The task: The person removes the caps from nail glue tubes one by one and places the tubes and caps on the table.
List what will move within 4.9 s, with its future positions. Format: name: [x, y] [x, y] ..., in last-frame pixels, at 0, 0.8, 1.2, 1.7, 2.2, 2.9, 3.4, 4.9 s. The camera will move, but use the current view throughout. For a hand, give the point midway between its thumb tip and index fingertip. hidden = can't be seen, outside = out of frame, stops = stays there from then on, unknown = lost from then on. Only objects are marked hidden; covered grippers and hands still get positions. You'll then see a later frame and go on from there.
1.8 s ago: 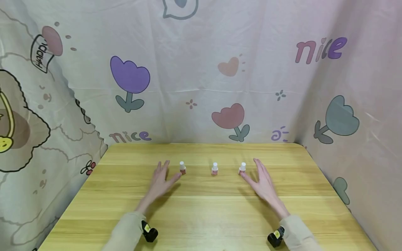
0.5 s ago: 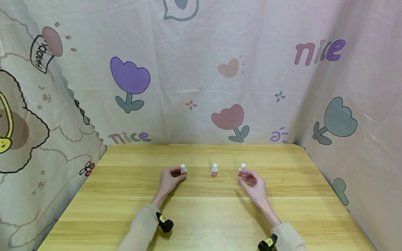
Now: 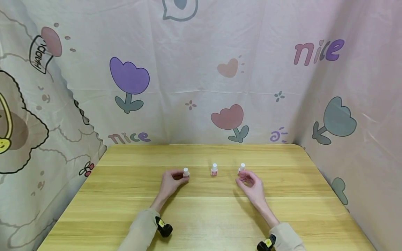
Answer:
small nail glue bottle with pink label: [187, 175] [196, 181] [200, 184] [203, 187] [206, 189] stops
white glue cap with brush: [186, 170] [196, 176] [200, 180] [203, 182] [206, 184] stops
left hand: [183, 178] [193, 186] [197, 188] [201, 192] [204, 194] stops
right hand: [235, 179] [231, 181] [227, 182] [219, 184] [209, 186] [203, 188] stops

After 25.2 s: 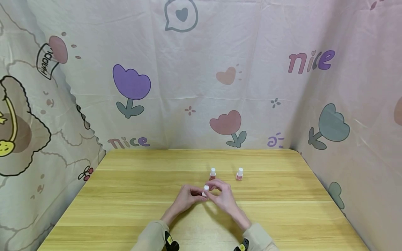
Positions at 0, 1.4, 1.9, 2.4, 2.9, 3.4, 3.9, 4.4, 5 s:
small nail glue bottle with pink label: [205, 195] [206, 195] [206, 195] [206, 196] [205, 195] [201, 194] [199, 193] [196, 193] [194, 192]
white glue cap with brush: [207, 188] [209, 184] [212, 181] [216, 179] [217, 179] [215, 180] [213, 180] [210, 181] [209, 181]
left hand: [204, 199] [204, 199] [204, 199] [203, 199] [203, 199] [198, 198] [196, 197] [194, 196] [192, 195]
right hand: [201, 191] [203, 186] [207, 183] [212, 180] [214, 180] [213, 181] [210, 183] [207, 183] [205, 183]

